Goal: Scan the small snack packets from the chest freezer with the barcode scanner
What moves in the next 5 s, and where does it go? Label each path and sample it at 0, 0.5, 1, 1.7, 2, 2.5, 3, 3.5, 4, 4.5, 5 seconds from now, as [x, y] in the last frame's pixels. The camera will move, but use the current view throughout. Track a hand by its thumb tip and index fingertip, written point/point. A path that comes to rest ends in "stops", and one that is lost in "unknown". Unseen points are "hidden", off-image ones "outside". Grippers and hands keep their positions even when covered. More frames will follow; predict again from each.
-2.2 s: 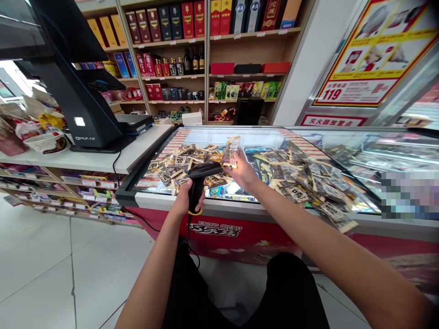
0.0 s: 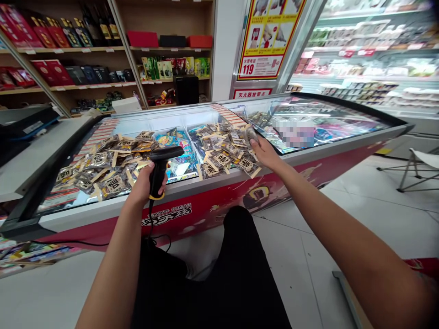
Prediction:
black handheld barcode scanner: [162, 163] [151, 164] [144, 162] [129, 161] [130, 159] [134, 160] [137, 159] stops
small brown snack packet: [250, 136] [198, 132] [181, 147] [168, 140] hidden hidden hidden hidden hidden hidden hidden
small brown snack packet: hidden hidden hidden hidden hidden hidden hidden [180, 118] [174, 136] [180, 137] hidden
left hand: [155, 161]/[169, 167] [141, 166]/[162, 171] [134, 163]/[155, 170] [119, 164]/[140, 165] [121, 163]/[142, 165] [126, 162]/[145, 167] [127, 162]/[147, 164] [129, 162]/[148, 168] stops
right hand: [249, 138]/[245, 137] [203, 127]/[187, 128] [184, 144]/[176, 142] [164, 143]/[170, 137] [166, 145]/[169, 137] [190, 137]/[197, 131] [194, 140]/[197, 132] [178, 123]/[177, 121] [171, 139]/[169, 134] [180, 136]/[180, 133] [164, 140]/[168, 140]

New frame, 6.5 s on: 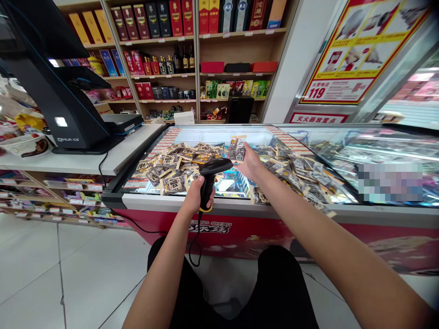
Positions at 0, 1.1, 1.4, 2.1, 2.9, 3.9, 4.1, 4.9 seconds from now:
small brown snack packet: [237, 148] [236, 156] [235, 158] hidden hidden hidden hidden hidden
small brown snack packet: hidden hidden hidden hidden [254, 146] [233, 159] hidden hidden

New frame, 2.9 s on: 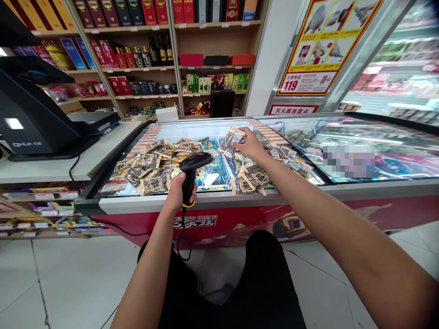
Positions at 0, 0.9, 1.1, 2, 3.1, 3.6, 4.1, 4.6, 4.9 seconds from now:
small brown snack packet: [233, 138] [214, 153] hidden hidden hidden hidden hidden hidden hidden
small brown snack packet: hidden hidden hidden [259, 139] [225, 156] [227, 151] hidden hidden hidden
right hand: [230, 145]/[234, 132] [218, 156]/[215, 154] [215, 158]/[208, 156] [255, 147]/[258, 138] [220, 156]/[220, 149] [226, 152]/[229, 143] [211, 157]/[212, 157] unknown

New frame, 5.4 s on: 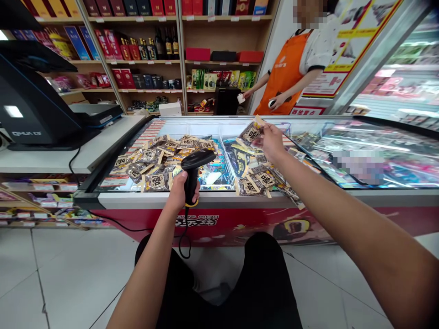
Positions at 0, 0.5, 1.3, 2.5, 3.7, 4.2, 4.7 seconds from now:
black handheld barcode scanner: [194, 167] [195, 169] [203, 175] [196, 168] [196, 168] [193, 167] [192, 168]
small brown snack packet: [251, 133] [230, 157] [235, 158] hidden hidden hidden hidden
left hand: [187, 170]/[200, 174] [188, 170]/[201, 177] [196, 172]/[206, 184] [188, 171]/[201, 177] [188, 170]/[202, 177] stops
right hand: [262, 123]/[261, 126] [232, 134]/[222, 144] [233, 141]/[228, 142] [206, 146]/[211, 151] unknown

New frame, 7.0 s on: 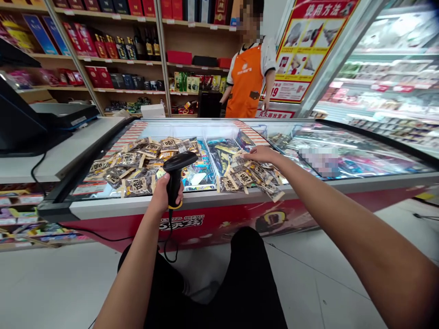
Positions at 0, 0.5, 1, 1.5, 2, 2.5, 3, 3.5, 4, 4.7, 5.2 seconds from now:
small brown snack packet: hidden [240, 158] [234, 153] [209, 150] [207, 156] [212, 166] [195, 178] hidden hidden hidden hidden
right hand: [241, 158]/[249, 158] [239, 162]/[242, 151] [230, 158]/[233, 152] [208, 139]/[209, 138] [206, 146]/[205, 145] [210, 154]/[211, 152] [205, 187]/[197, 166] [202, 167]/[204, 157] [239, 159]/[240, 150] [216, 138]/[215, 138] [215, 141]/[215, 143]

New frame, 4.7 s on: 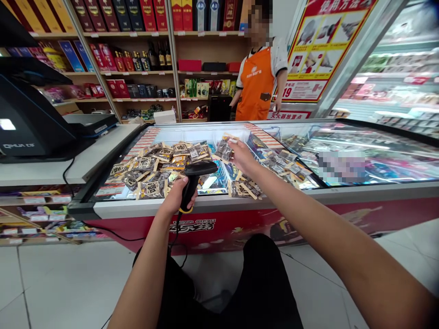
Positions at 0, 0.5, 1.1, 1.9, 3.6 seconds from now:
black handheld barcode scanner: [195, 177] [193, 176] [187, 173] [187, 172] [194, 176]
small brown snack packet: [225, 149] [225, 154] [205, 177] [202, 175] hidden
left hand: [189, 176]/[199, 186] [187, 175]/[197, 184] [180, 172]/[190, 185] [182, 173]/[192, 181] [186, 175]/[198, 184]
right hand: [227, 142]/[227, 142] [226, 144]/[226, 147] [214, 186]/[205, 165] [219, 171]/[218, 162] unknown

